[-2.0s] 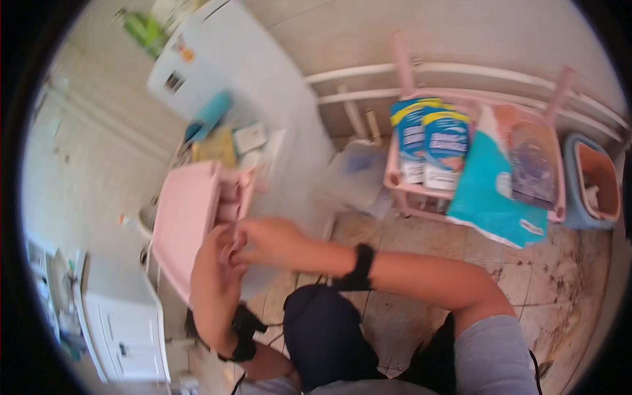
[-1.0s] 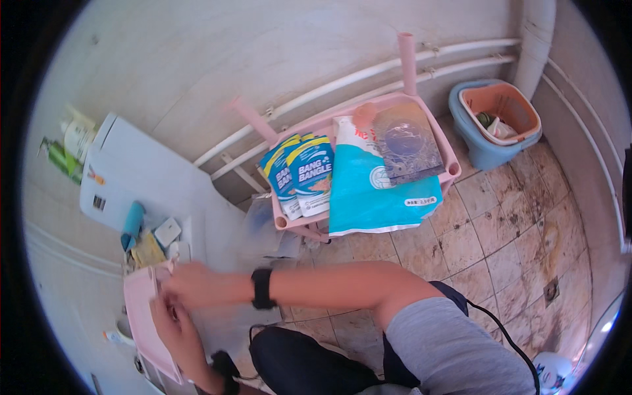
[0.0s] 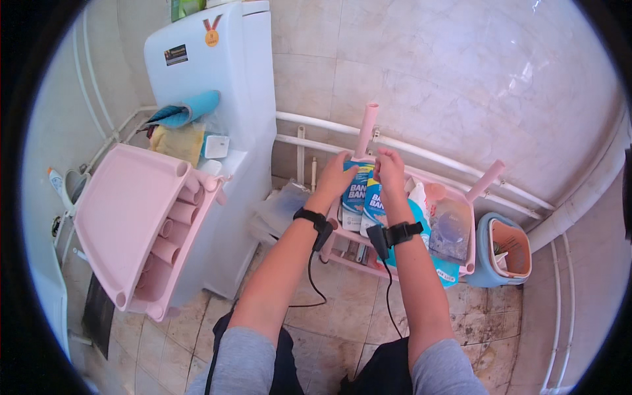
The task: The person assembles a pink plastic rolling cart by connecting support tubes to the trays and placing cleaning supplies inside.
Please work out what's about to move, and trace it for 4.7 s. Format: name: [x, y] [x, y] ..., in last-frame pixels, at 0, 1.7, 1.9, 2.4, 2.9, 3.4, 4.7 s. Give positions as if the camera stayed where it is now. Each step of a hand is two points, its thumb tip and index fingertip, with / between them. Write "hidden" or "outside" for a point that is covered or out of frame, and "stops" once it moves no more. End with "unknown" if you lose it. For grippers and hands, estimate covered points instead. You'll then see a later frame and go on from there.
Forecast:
pink plastic rolling cart: [407, 219] [398, 215] [400, 215] [394, 222] [405, 234] [422, 276] [412, 281]
pink support tube: [366, 130] [366, 133] [374, 135] [367, 138] [370, 150] [363, 219] [360, 226]
left hand: [354, 173]/[346, 158] [371, 191]/[343, 165] [375, 193]/[348, 165] [372, 196]/[346, 173] [368, 204]/[358, 196] [342, 257]/[358, 244] [363, 255]/[365, 238]
right hand: [379, 154]/[378, 149] [363, 109]/[366, 109] [376, 105]/[376, 110] [368, 110]/[369, 112] [367, 124]/[367, 128] [355, 209]/[356, 205] [340, 229]/[346, 219]

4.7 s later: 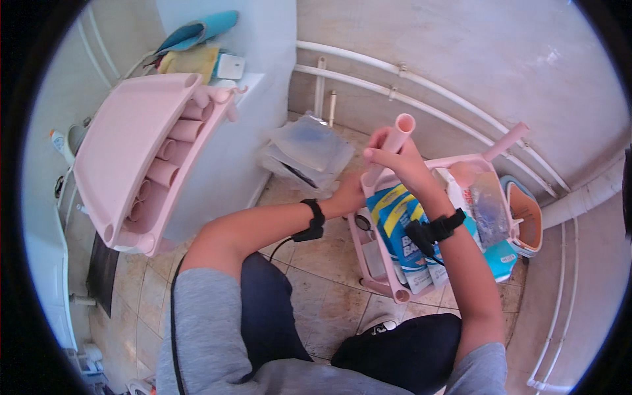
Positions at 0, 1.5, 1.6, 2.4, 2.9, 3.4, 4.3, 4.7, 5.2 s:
pink support tube: [389, 150] [402, 146] [404, 149] [392, 147] [391, 148] [389, 148] [384, 145] [388, 148] [390, 147]
left hand: [385, 190]/[388, 173] [385, 194]/[378, 168] [384, 196]/[376, 163] [381, 194]/[384, 172] [372, 190]/[381, 171] [355, 166]/[359, 173] [369, 189]/[370, 165] [374, 187]/[374, 161] [373, 189]/[375, 161]
right hand: [367, 152]/[374, 142] [387, 135]/[394, 140] [385, 137]/[391, 141] [374, 146]/[381, 147] [374, 150]/[383, 147] [369, 147]/[376, 145] [365, 151]/[372, 146] [362, 149]/[369, 145] [364, 131]/[373, 125]

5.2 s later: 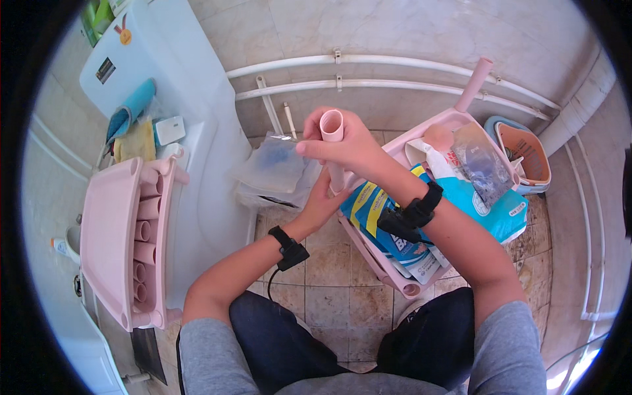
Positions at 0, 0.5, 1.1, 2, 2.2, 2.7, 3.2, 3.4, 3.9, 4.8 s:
pink plastic rolling cart: [431, 197] [431, 196] [420, 194] [410, 198] [410, 200] [409, 201] [409, 203] [399, 203] [394, 211] [394, 205]
pink support tube: [335, 150] [334, 147] [338, 148] [335, 149] [335, 147] [336, 146] [344, 160] [341, 157] [345, 152] [355, 166]
left hand: [350, 189]/[342, 160] [354, 187]/[352, 167] [360, 190]/[360, 169] [360, 192]/[362, 167] [361, 190]/[361, 165] [363, 191]/[363, 164] [363, 195]/[363, 171] [360, 197]/[361, 170] [358, 202]/[360, 169] [356, 208]/[360, 178]
right hand: [300, 146]/[308, 134] [308, 148]/[310, 144] [320, 138]/[326, 138] [320, 132]/[325, 131] [322, 128]/[324, 128] [326, 124]/[325, 119] [336, 145]/[337, 140] [332, 146]/[333, 140] [316, 161]/[335, 159] [333, 168]/[339, 165]

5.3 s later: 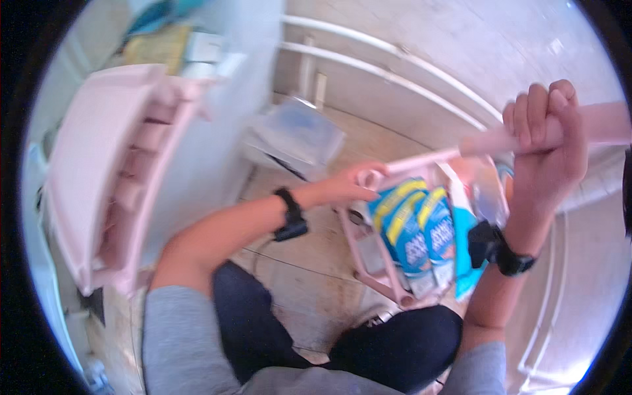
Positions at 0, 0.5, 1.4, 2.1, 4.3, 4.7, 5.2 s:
pink plastic rolling cart: [430, 225] [441, 220] stops
pink support tube: [543, 133] [478, 55] [232, 217] [212, 171] [93, 132] [88, 138] [100, 132]
left hand: [375, 197]/[387, 171] [460, 151]/[456, 131] [196, 206]/[253, 169] [190, 221]/[237, 173] [149, 124]/[133, 104] [150, 127]/[127, 112] [275, 37]/[264, 9]
right hand: [556, 94]/[547, 107] [431, 45]/[414, 30] [340, 246]/[283, 237] [275, 197]/[251, 161] [170, 155]/[149, 110] [222, 139]/[198, 98] [367, 57]/[346, 40]

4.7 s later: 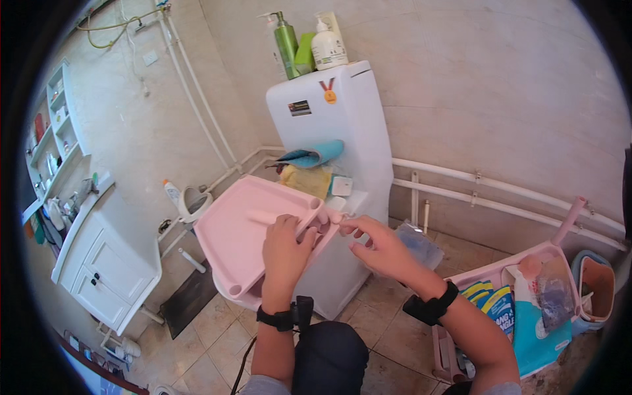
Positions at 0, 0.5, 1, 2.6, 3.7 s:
pink plastic rolling cart: [512, 308] [512, 308] [512, 308] [506, 320] [507, 322]
left hand: [313, 228]/[299, 216] [379, 197]/[373, 181] [485, 254]/[487, 253] [472, 268]/[474, 264] [478, 275]/[482, 266]
right hand: [354, 243]/[343, 221] [422, 204]/[413, 195] [520, 210]/[515, 205] [562, 212]/[566, 216] [572, 210]/[573, 213]

